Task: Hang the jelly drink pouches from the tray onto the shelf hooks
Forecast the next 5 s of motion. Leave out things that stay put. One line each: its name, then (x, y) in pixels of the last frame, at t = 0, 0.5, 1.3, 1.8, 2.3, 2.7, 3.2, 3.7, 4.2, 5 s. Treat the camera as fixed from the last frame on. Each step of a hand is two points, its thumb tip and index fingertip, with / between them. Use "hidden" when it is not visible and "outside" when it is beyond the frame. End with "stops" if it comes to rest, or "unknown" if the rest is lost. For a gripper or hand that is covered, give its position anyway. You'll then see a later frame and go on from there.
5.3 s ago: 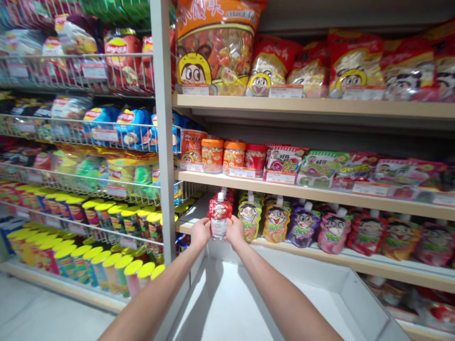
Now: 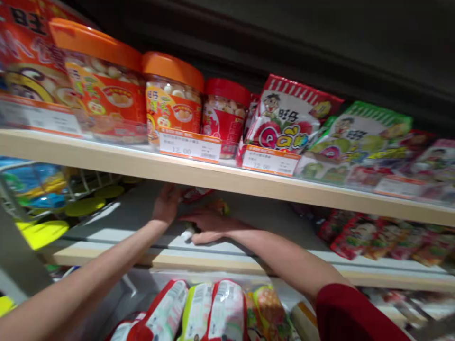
red jelly drink pouch: (193, 194) (179, 205) (151, 225) (151, 225) (151, 225) (151, 225) (151, 225) (164, 220) (184, 241) (147, 208)
yellow-green jelly drink pouch: (212, 212) (205, 239) (228, 241) (200, 228) (204, 229) (204, 229) (204, 229) (204, 229) (214, 257) (211, 316)
pink jelly drink pouch: hidden hidden (273, 292) (288, 314) (288, 314) (288, 314) (288, 314) hidden hidden hidden
pinkish-red jelly drink pouch: hidden hidden hidden hidden hidden (278, 210) (272, 221) outside stops
left hand: (181, 190)/(179, 187) (208, 193)/(202, 185) (220, 273)/(230, 238) (239, 232)/(238, 220) unknown

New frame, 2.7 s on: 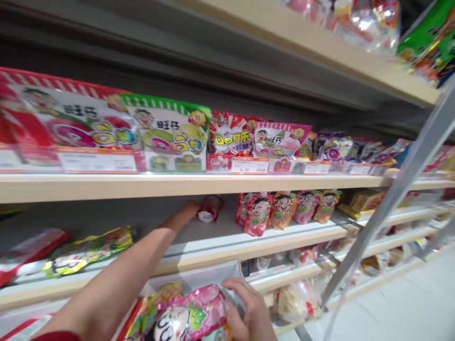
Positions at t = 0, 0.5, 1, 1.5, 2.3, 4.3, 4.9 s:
red jelly drink pouch: (28, 251) (28, 251) (37, 255) (54, 274) outside stops
yellow-green jelly drink pouch: (89, 252) (89, 252) (89, 252) (95, 282) outside outside outside
pinkish-red jelly drink pouch: (210, 207) (182, 221) outside stops
left hand: (204, 207)/(205, 208) (143, 241)/(145, 244) (25, 268)/(18, 267) outside/(35, 271) unknown
right hand: (225, 300)/(219, 284) (167, 225)/(174, 227) (94, 272)/(108, 253) (77, 287)/(97, 267) unknown

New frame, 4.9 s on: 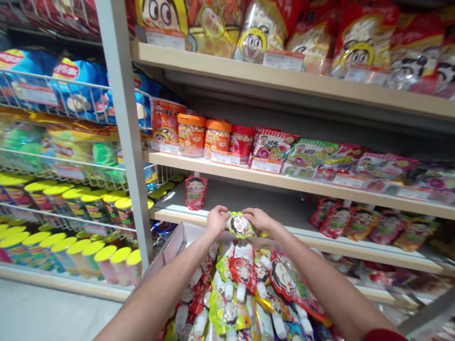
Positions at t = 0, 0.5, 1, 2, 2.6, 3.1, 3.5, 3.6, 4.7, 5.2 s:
yellow-green jelly drink pouch: (240, 225) (233, 200) (227, 194) (223, 194) stops
red jelly drink pouch: (242, 270) (242, 270) (242, 270) (242, 270) (241, 266) (249, 256) (255, 248) (262, 250) (222, 222) (192, 197)
left hand: (230, 215)/(229, 212) (225, 199)/(224, 195) (213, 201)/(216, 196) (187, 189)/(189, 187) (219, 235)/(223, 232) unknown
right hand: (243, 216)/(241, 216) (242, 200)/(239, 199) (235, 197)/(234, 198) (230, 197)/(227, 197) (250, 260)/(239, 253) unknown

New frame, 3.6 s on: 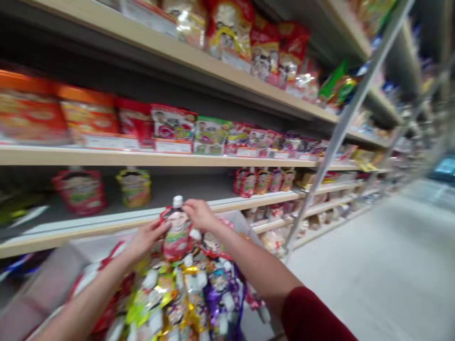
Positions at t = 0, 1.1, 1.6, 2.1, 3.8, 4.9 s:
red jelly drink pouch: (176, 233) (117, 223) (68, 208) (67, 201) (53, 204) (53, 204)
red jelly drink pouch: hidden hidden (70, 324) (70, 324) (105, 274) (66, 252)
left hand: (167, 224)/(172, 225) (102, 225)/(104, 228) (44, 212)/(52, 211) (49, 212)/(49, 207) unknown
right hand: (182, 209)/(178, 215) (122, 213)/(127, 208) (71, 200)/(77, 197) (89, 199)/(95, 192) (133, 240)/(129, 248) (102, 241)/(95, 245)

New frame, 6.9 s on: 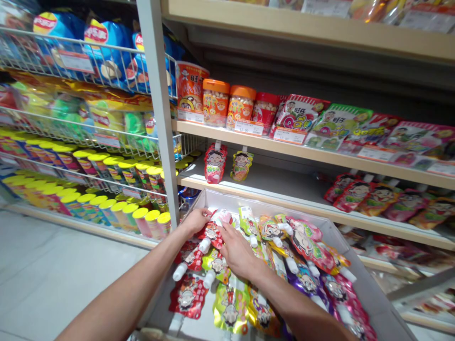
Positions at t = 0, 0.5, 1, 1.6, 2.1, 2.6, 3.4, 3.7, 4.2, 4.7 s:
red jelly drink pouch: (215, 230) (227, 213) (231, 214) (225, 216) (209, 176) (213, 166) stops
red jelly drink pouch: hidden hidden hidden hidden (208, 230) (208, 230) (211, 231) (209, 225) (216, 211) (217, 209)
left hand: (213, 220)/(213, 218) (220, 209)/(221, 209) (224, 207)/(223, 211) (221, 205)/(224, 206) (202, 171)/(207, 172) (205, 163)/(209, 163) (214, 220)/(217, 219) (209, 218)/(212, 218) (210, 200)/(212, 200) (210, 199)/(211, 201)
right hand: (222, 245)/(217, 226) (239, 209)/(232, 206) (245, 202)/(239, 204) (234, 214)/(229, 215) (220, 174)/(215, 175) (222, 167)/(218, 169) (217, 248)/(215, 238) (216, 237)/(216, 238) (228, 199)/(224, 206) (229, 201)/(223, 200)

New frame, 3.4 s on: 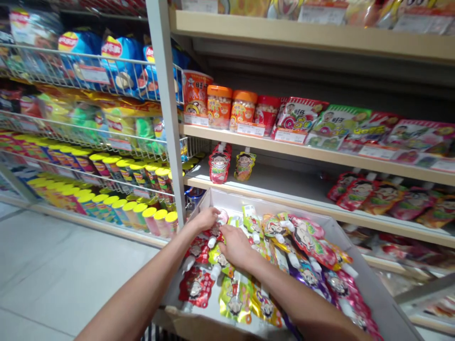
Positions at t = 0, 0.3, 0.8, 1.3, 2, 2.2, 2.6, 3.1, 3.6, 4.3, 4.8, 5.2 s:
red jelly drink pouch: (215, 227) (214, 222) (220, 208) (221, 207) (219, 190) (216, 178) (216, 169) (219, 165) stops
red jelly drink pouch: (198, 250) (198, 250) (198, 250) (198, 250) (198, 250) (198, 250) (198, 250) (198, 250) (198, 253) (209, 226) (217, 211) (215, 203)
left hand: (218, 217)/(222, 216) (213, 215)/(216, 215) (214, 198)/(217, 198) (215, 197)/(215, 200) (212, 190)/(215, 191) (208, 181)/(211, 184) (208, 171)/(211, 173) (211, 172)/(211, 168) (210, 230)/(212, 229) (208, 204)/(214, 211) (209, 199)/(214, 200) (207, 190)/(212, 192)
right hand: (221, 243)/(220, 234) (221, 233)/(220, 234) (231, 197)/(227, 204) (232, 198)/(227, 198) (228, 191)/(224, 195) (225, 181)/(221, 185) (224, 173)/(220, 176) (228, 174)/(227, 171) (211, 253)/(203, 242) (218, 219)/(210, 218) (225, 200)/(221, 201) (224, 204)/(219, 203)

